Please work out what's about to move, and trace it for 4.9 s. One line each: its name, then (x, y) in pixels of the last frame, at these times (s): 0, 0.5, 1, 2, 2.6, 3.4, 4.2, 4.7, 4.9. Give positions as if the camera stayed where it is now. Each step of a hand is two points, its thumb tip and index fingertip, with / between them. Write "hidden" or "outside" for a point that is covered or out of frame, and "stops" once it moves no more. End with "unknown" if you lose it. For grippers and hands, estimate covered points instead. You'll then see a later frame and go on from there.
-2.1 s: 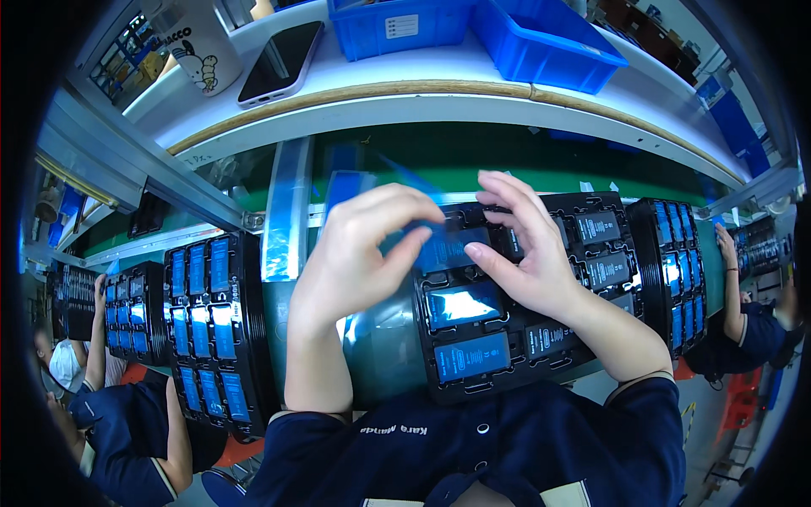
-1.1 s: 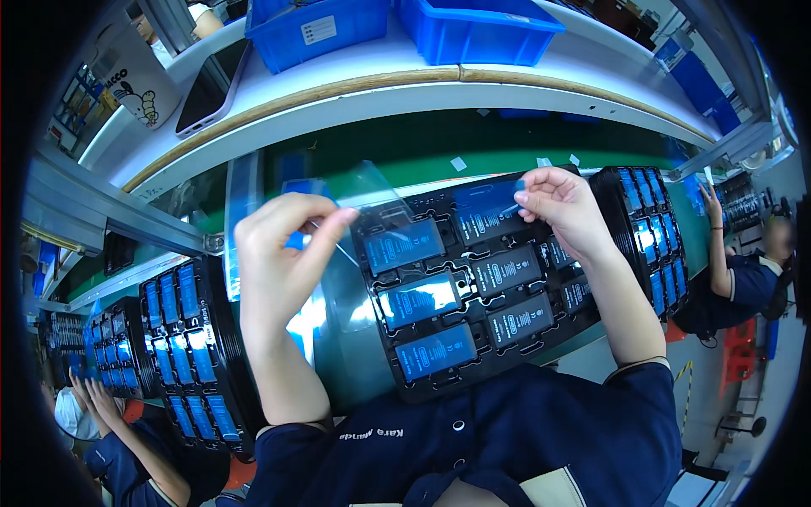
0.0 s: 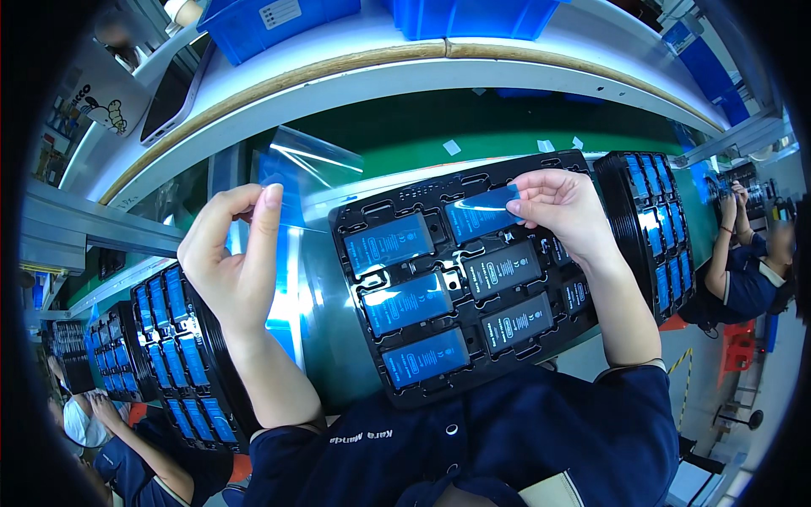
blue protective film: (285, 188) (288, 186) (409, 249) (437, 281) (423, 294) (508, 254) (502, 268) stops
clear film backing strip: (308, 165) (312, 165) (412, 299) (426, 325) (356, 318) (335, 311) stops
left hand: (275, 192)/(265, 196) (279, 192)/(269, 196) (358, 274)/(383, 285) (437, 278)/(453, 251) (357, 228)/(355, 225) (288, 184)/(288, 191) (297, 190)/(289, 186) (294, 193)/(288, 183) (291, 198)/(287, 188)
right hand: (510, 205)/(510, 189) (508, 206)/(508, 190) (490, 225)/(484, 186) (472, 257)/(466, 247) (478, 312)/(470, 305) (537, 243)/(539, 219) (529, 256)/(533, 241) stops

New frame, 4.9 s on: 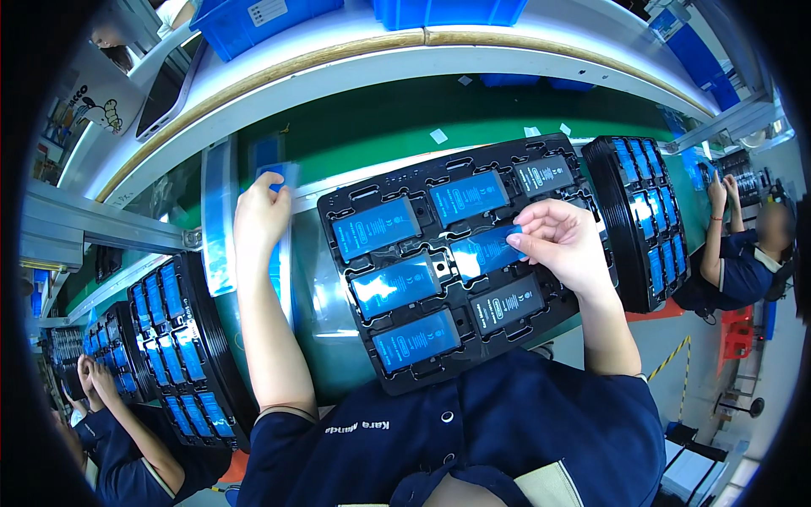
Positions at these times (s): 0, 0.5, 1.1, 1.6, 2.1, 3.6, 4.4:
blue protective film: hidden hidden hidden (366, 307) (438, 248) (505, 302) (504, 301)
clear film backing strip: (279, 241) (272, 256) (271, 257) (349, 248) (429, 234) (379, 212) (379, 211)
left hand: (283, 191)/(279, 181) (273, 253)/(272, 196) (251, 215)/(247, 181) (349, 209)/(334, 154) (415, 266)/(421, 184) (356, 222)/(374, 194) (357, 227)/(374, 191)
right hand: (511, 240)/(516, 224) (512, 244)/(512, 196) (513, 234)/(517, 202) (417, 339)/(421, 242) (470, 266)/(475, 224) (533, 292)/(534, 269) (530, 290)/(531, 270)

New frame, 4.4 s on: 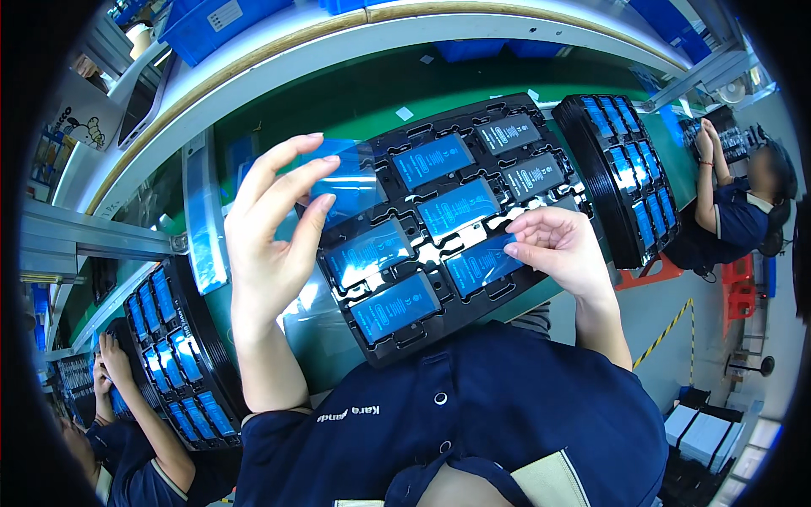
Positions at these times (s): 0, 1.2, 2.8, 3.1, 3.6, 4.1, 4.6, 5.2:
blue protective film: hidden (402, 214) (502, 137) (502, 138) (509, 131) (501, 138) (506, 137) (512, 125)
clear film backing strip: (340, 181) (373, 201) (377, 173) (379, 172) (406, 169) (387, 153) stops
left hand: (322, 199)/(332, 161) (417, 272)/(422, 255) (381, 210)/(384, 217) (384, 211)/(387, 218) (397, 230)/(414, 208) (394, 226)/(413, 192) (394, 220)/(416, 190) (393, 227)/(413, 196)
right hand: (509, 250)/(507, 230) (449, 271)/(449, 257) (527, 132)/(529, 118) (526, 134)/(527, 119) (519, 144)/(526, 106) (522, 126)/(509, 115) (529, 146)/(527, 141) (523, 120)/(521, 97)

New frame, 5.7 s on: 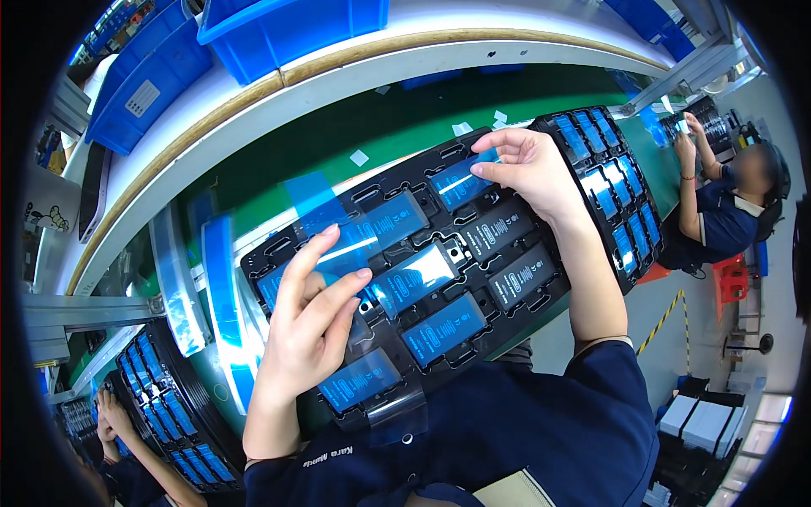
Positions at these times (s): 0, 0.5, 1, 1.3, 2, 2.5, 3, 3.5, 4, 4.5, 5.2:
blue protective film: hidden hidden hidden hidden hidden (394, 308) (387, 296) (405, 275) (436, 359) (475, 283) (495, 225)
blue protective film: hidden hidden hidden hidden hidden hidden hidden (325, 259) (346, 247) (334, 250) (319, 246)
clear film backing strip: (329, 231) (329, 231) (329, 232) (327, 229) (332, 235) (369, 293) (369, 297) (362, 277) (382, 299) (387, 292) (366, 259)
left hand: (345, 301)/(357, 275) (344, 303)/(358, 277) (344, 303)/(358, 277) (344, 303)/(358, 277) (353, 301)/(369, 280) (357, 315)/(376, 290) (385, 325)/(373, 308) (349, 295)/(339, 291) (357, 308)/(360, 295) (359, 299)/(346, 292) (342, 294)/(329, 289)
right hand: (477, 173)/(474, 154) (475, 173)/(471, 155) (474, 175)/(470, 158) (473, 173)/(468, 157) (500, 174)/(496, 137) (415, 300)/(397, 281) (417, 321)/(415, 306) (544, 214)/(545, 201) (454, 333)/(408, 256) (490, 285)/(483, 275) (517, 217)/(519, 188)

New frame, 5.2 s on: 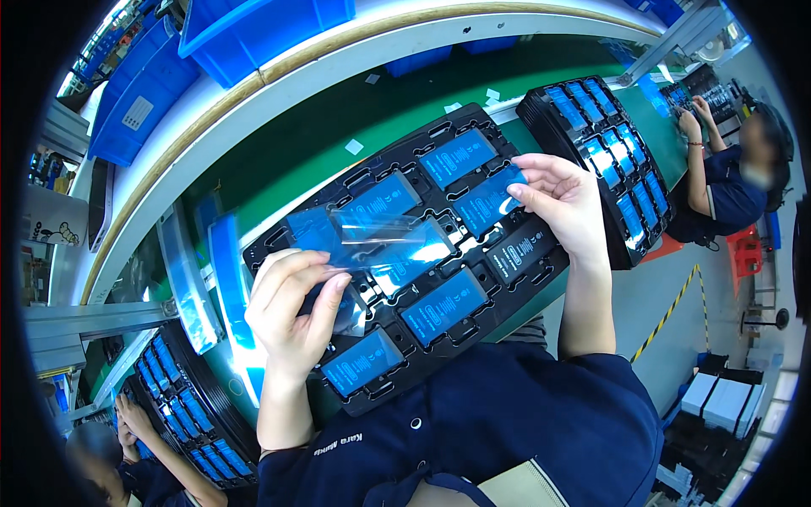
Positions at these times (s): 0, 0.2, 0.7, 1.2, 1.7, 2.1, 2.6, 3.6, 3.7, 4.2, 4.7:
blue protective film: (314, 232) (315, 231) (313, 231) (314, 230) (379, 303) (384, 311) (376, 339) (374, 344) (367, 321) (418, 271) (524, 202)
clear film backing strip: (361, 241) (362, 246) (360, 239) (362, 244) (351, 361) (387, 351) (390, 355) (375, 374) (330, 364) (285, 308) (301, 323)
left hand: (340, 277)/(326, 273) (339, 276)/(327, 274) (337, 277)/(326, 275) (338, 278)/(326, 275) (296, 339)/(353, 332) (385, 311)/(386, 281) (387, 309)/(386, 298) (338, 301)/(337, 296) (285, 278)/(284, 275) (227, 248)/(228, 250) (235, 240)/(238, 242)
right hand: (513, 190)/(513, 160) (512, 192)/(514, 163) (512, 195)/(512, 167) (509, 196)/(509, 170) (439, 267)/(428, 221) (408, 309)/(385, 264) (404, 302)/(386, 287) (410, 330)/(391, 331) (413, 327)/(393, 328) (442, 279)/(433, 272) (553, 203)/(555, 178)

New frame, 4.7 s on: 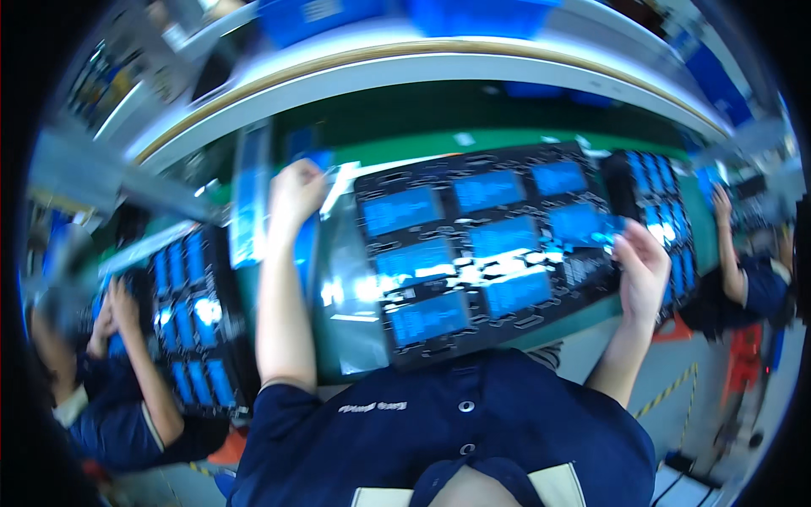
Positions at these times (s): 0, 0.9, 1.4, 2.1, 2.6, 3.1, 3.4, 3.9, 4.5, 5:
black plastic battery tray: (501, 246) (501, 246) (501, 246) (501, 246) (501, 246) (498, 244) (506, 238) (593, 243) (662, 234) (660, 221)
blue protective film: (489, 191) (489, 191) (489, 191) (489, 191) (489, 191) (487, 190) (490, 183) (599, 198) (645, 197) (648, 220)
blue protective film: (504, 240) (504, 240) (504, 240) (504, 240) (504, 240) (501, 238) (507, 234) (597, 241) (657, 244) (667, 219)
blue protective film: (517, 292) (517, 292) (517, 292) (517, 292) (517, 292) (516, 289) (521, 290) (590, 291) (668, 302) (659, 278)
blue protective film: (559, 179) (559, 179) (559, 179) (559, 179) (559, 179) (558, 179) (568, 166) (649, 212) (669, 190) (665, 174)
blue protective film: (573, 221) (573, 221) (573, 221) (573, 221) (573, 221) (572, 222) (585, 213) (650, 253) (683, 239) (679, 216)
blue protective film: (593, 232) (577, 266) (576, 266) (573, 267) (575, 267) (574, 266) (593, 263) (641, 295) (689, 285) (685, 269)
clear strip with blue films: hidden (299, 241) (299, 241) (299, 241) (299, 241) (298, 247) (238, 147) (217, 190) (204, 190) (282, 146)
left hand: (316, 177)/(317, 180) (286, 321)/(271, 273) (291, 323)/(271, 274) (288, 325)/(269, 276) (288, 324)/(270, 277) (278, 282)/(263, 263) (220, 198)/(185, 173) (139, 224)/(123, 197) (154, 199)/(140, 173) (290, 170)/(244, 100)
right hand: (616, 240)/(622, 221) (597, 266)/(600, 249) (597, 266)/(600, 250) (593, 267)/(595, 253) (592, 267)/(598, 241) (601, 244)/(605, 227) (623, 248)/(622, 215) (667, 295)/(669, 267) (671, 324)/(678, 315) (662, 297)/(669, 302)

